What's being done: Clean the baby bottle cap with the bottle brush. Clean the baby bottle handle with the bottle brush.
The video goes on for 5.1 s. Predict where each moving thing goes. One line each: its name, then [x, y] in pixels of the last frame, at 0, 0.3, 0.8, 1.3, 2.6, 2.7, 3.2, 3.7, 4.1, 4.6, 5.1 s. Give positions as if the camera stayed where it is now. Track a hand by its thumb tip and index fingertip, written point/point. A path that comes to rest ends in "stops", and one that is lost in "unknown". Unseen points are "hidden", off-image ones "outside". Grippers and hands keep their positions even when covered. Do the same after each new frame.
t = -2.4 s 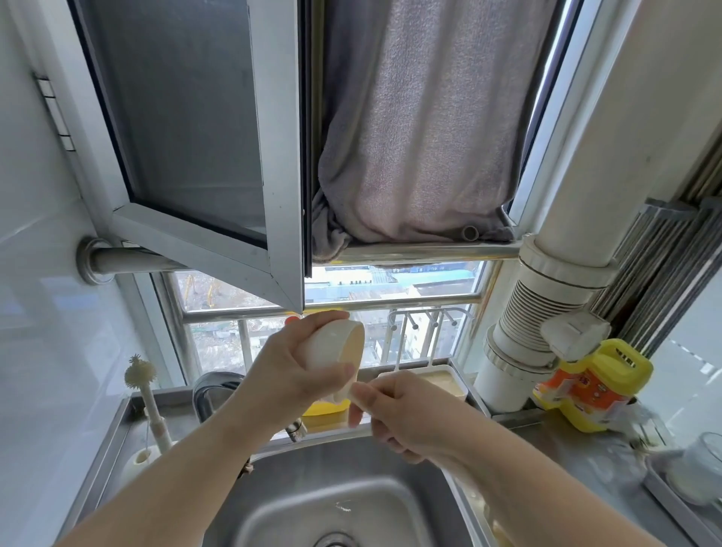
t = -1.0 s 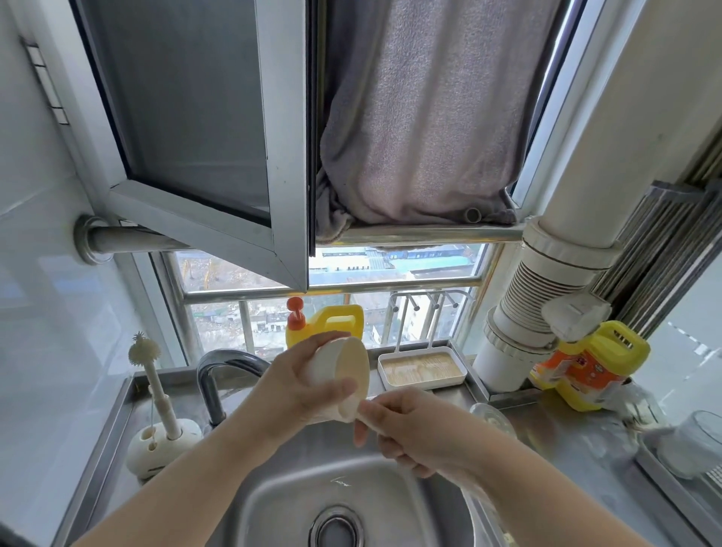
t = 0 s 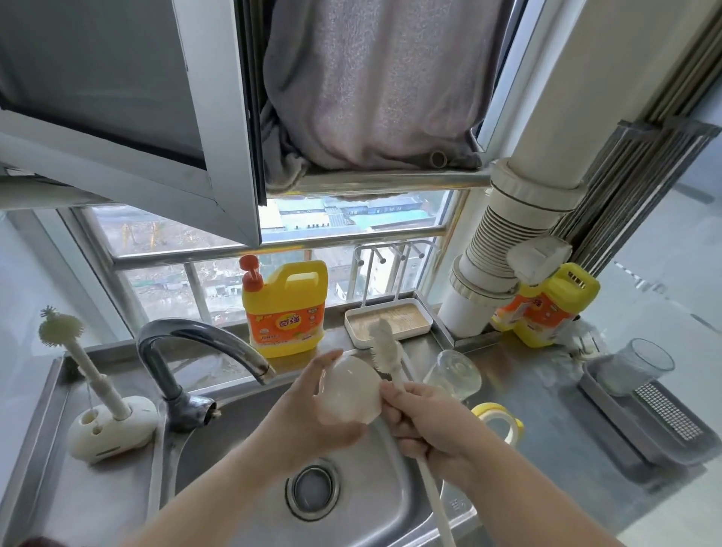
white baby bottle cap: [350, 390] [364, 394] [408, 348] [414, 356] hidden hidden hidden [424, 357] stops
white long-handled bottle brush: [399, 381] [419, 396] [489, 330] [496, 345] [440, 315] [412, 304] [393, 326] [436, 312] [457, 307] [433, 324] [413, 305]
yellow baby bottle handle ring: [496, 423] [496, 423] [496, 423] [496, 423] [424, 352] [382, 349] [357, 353] [399, 334] [416, 323] [403, 299] [390, 326]
left hand: [370, 434]/[351, 352] [380, 413]/[361, 369] [427, 343]/[402, 340] [429, 360]/[405, 348] [425, 356]/[407, 356] [386, 354]/[366, 358] [354, 368]/[354, 363] [400, 341]/[401, 342] [410, 323]/[413, 326] [408, 308]/[401, 322] [398, 315]/[395, 314]
right hand: [377, 386]/[390, 408] [402, 399]/[408, 422] [480, 329]/[477, 343] [490, 348]/[486, 357] [427, 344]/[416, 322] [393, 327]/[390, 309] [400, 326]/[396, 353] [444, 311]/[441, 342] [464, 314]/[456, 337] [443, 318]/[442, 347] [432, 296]/[429, 327]

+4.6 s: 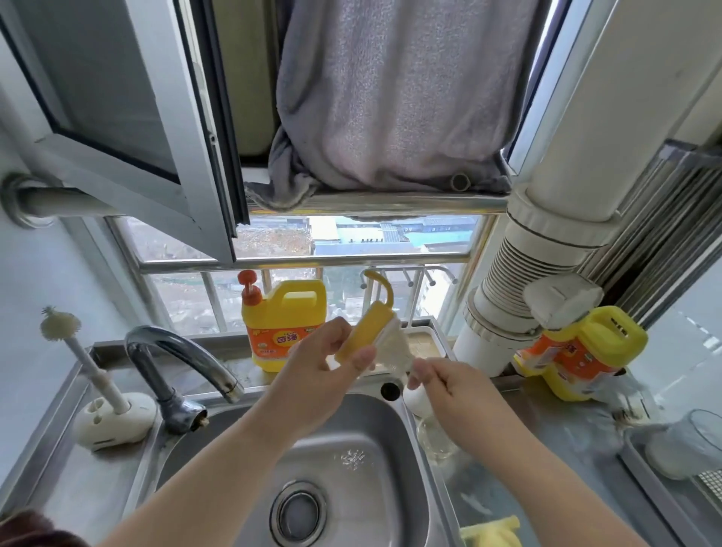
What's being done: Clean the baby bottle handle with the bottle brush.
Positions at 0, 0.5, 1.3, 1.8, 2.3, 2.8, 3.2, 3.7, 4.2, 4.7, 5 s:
white long-handled bottle brush: [404, 363] [375, 341] [395, 332] [379, 349] [395, 346] [409, 331] [408, 340] [407, 329] [389, 350] [373, 359] [387, 348]
yellow baby bottle handle ring: [367, 333] [352, 360] [346, 357] [338, 338] [342, 342] [354, 335] [350, 352] [373, 380] [348, 353] [343, 371] [343, 360]
left hand: [371, 343]/[362, 357] [360, 349]/[359, 348] [349, 344]/[353, 357] [344, 345]/[351, 351] [349, 334]/[353, 347] [353, 347]/[367, 332] [332, 342]/[350, 342] [335, 350]/[325, 311] [356, 362]/[364, 355] [350, 358]/[363, 355] [345, 345]/[355, 357]
right hand: [415, 358]/[412, 390] [398, 333]/[388, 368] [405, 328]/[401, 361] [399, 341]/[395, 369] [410, 344]/[403, 374] [416, 331]/[407, 365] [380, 351]/[380, 349] [400, 357]/[395, 351] [398, 355]/[395, 377] [392, 355]/[387, 374] [401, 351]/[389, 368]

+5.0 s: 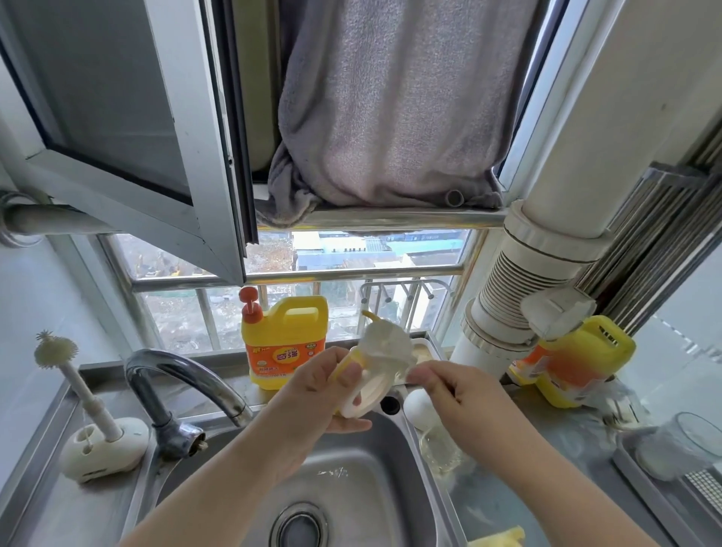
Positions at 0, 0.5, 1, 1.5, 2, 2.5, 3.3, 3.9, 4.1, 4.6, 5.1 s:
white long-handled bottle brush: [402, 365] [407, 368] [385, 366] [414, 357] [424, 356] [412, 352] [384, 365] [404, 357] [415, 358] [397, 372] [401, 365]
yellow baby bottle handle ring: [359, 379] [362, 388] [360, 388] [368, 376] [385, 395] [363, 384] [350, 384] [358, 372] [356, 359] [347, 352] [353, 381]
left hand: [363, 364]/[371, 376] [362, 367]/[371, 385] [357, 357]/[372, 370] [350, 364]/[368, 369] [343, 375]/[330, 350] [373, 391]/[362, 391] [365, 374]/[368, 368] [356, 363]/[357, 368] [348, 357]/[345, 373] [349, 360]/[365, 372] [347, 352]/[352, 391]
right hand: [417, 368]/[404, 386] [418, 368]/[413, 390] [405, 366]/[395, 390] [420, 361]/[406, 384] [396, 393]/[405, 387] [413, 364]/[403, 373] [401, 363]/[400, 388] [415, 360]/[404, 380] [425, 366]/[415, 388] [410, 373]/[400, 391] [414, 366]/[395, 381]

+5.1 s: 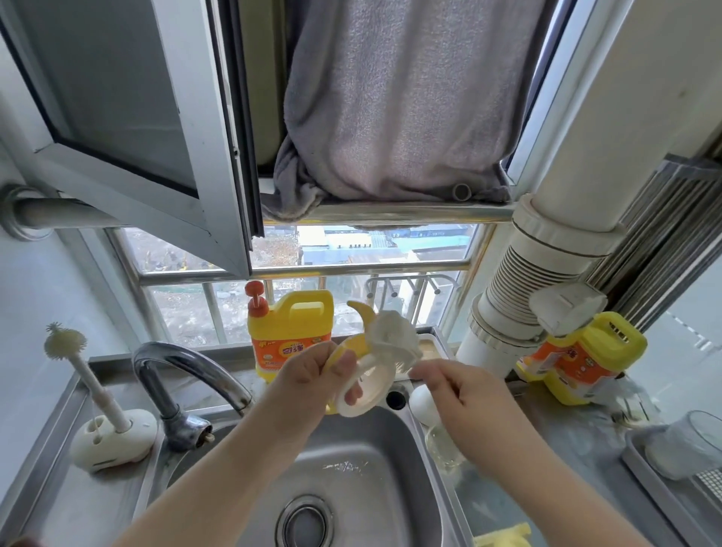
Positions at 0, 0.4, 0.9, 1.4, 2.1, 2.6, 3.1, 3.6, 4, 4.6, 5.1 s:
white long-handled bottle brush: [407, 359] [432, 359] [408, 365] [406, 379] [412, 368] [425, 375] [413, 371] [395, 396] [424, 378] [393, 405] [381, 394]
yellow baby bottle handle ring: [359, 374] [378, 374] [384, 410] [371, 396] [366, 374] [362, 374] [381, 396] [365, 380] [371, 430] [347, 402] [348, 409]
left hand: [353, 345]/[358, 384] [350, 348]/[377, 351] [390, 413]/[386, 371] [389, 406]/[358, 408] [369, 364]/[360, 389] [335, 344]/[356, 358] [365, 364]/[377, 379] [350, 352]/[372, 363] [384, 401]/[367, 415] [364, 396]/[345, 371] [363, 411]/[366, 367]
right hand: [421, 360]/[401, 375] [405, 375]/[406, 380] [399, 411]/[412, 405] [422, 376]/[409, 392] [426, 373]/[405, 384] [436, 385]/[425, 411] [421, 377]/[419, 390] [408, 395]/[428, 417] [410, 413]/[413, 386] [360, 444]/[386, 447] [389, 391]/[384, 390]

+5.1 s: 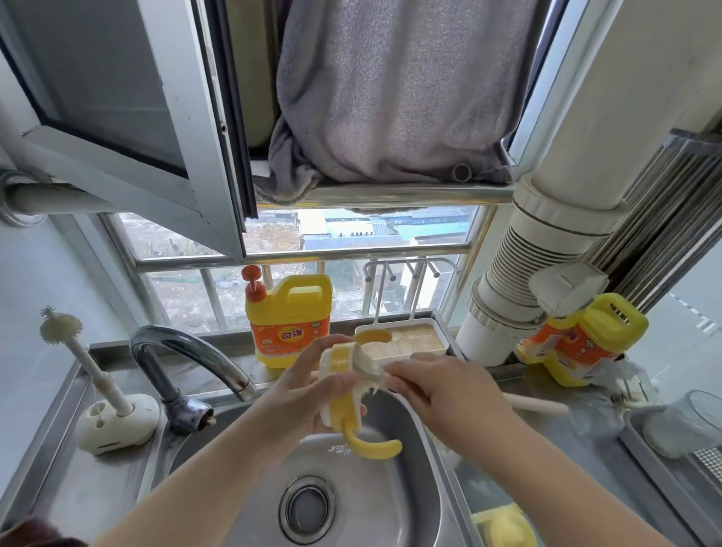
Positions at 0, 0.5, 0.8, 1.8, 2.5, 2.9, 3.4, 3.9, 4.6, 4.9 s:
white long-handled bottle brush: [378, 374] [369, 347] [353, 413] [357, 371] [353, 399] [360, 374] [357, 368] [343, 401] [349, 403] [379, 418]
yellow baby bottle handle ring: [344, 389] [326, 376] [324, 377] [326, 366] [323, 370] [324, 377] [318, 361] [315, 362] [327, 365] [331, 373]
left hand: [358, 391]/[363, 348] [347, 379]/[348, 334] [342, 400]/[344, 332] [341, 395]/[343, 328] [339, 378]/[343, 331] [350, 386]/[350, 334] [344, 375]/[346, 319] [342, 385]/[341, 317] [345, 419]/[342, 331] [350, 450]/[347, 328]
right hand: [385, 371]/[381, 370] [388, 362]/[388, 362] [358, 394]/[351, 416] [370, 368]/[372, 369] [357, 388]/[354, 425] [364, 389]/[376, 386] [372, 380]/[381, 371] [350, 384]/[359, 414] [352, 390]/[346, 427] [360, 397]/[355, 429]

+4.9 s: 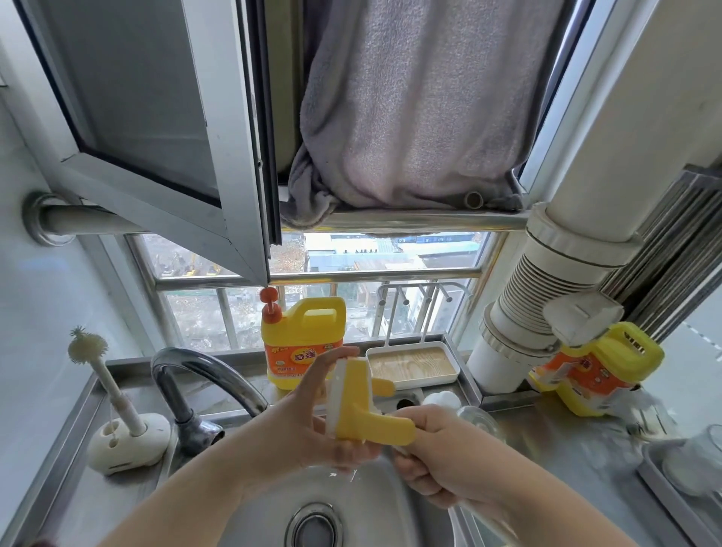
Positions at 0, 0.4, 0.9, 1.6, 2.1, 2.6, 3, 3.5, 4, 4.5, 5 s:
white long-handled bottle brush: [402, 449] [367, 438] [357, 453] [371, 419] [378, 422] [366, 427] [386, 373] [389, 363] [384, 366] [388, 424] [375, 424]
yellow baby bottle handle ring: [354, 401] [346, 414] [340, 417] [337, 412] [348, 401] [346, 396] [349, 396] [346, 385] [341, 385] [352, 386] [357, 399]
left hand: [373, 482]/[370, 356] [382, 407]/[377, 371] [368, 411]/[366, 370] [361, 401]/[365, 369] [377, 434]/[369, 347] [375, 415]/[371, 359] [381, 395]/[383, 360] [368, 392]/[370, 341] [368, 394]/[369, 343] [383, 449]/[357, 331] [384, 382]/[378, 348]
right hand: [381, 427]/[379, 460] [374, 427]/[377, 451] [362, 432]/[361, 471] [383, 408]/[384, 422] [376, 408]/[365, 447] [369, 419]/[366, 461] [408, 410]/[403, 389] [401, 376]/[404, 374] [395, 381]/[403, 389] [379, 405]/[382, 447] [377, 416]/[382, 454]

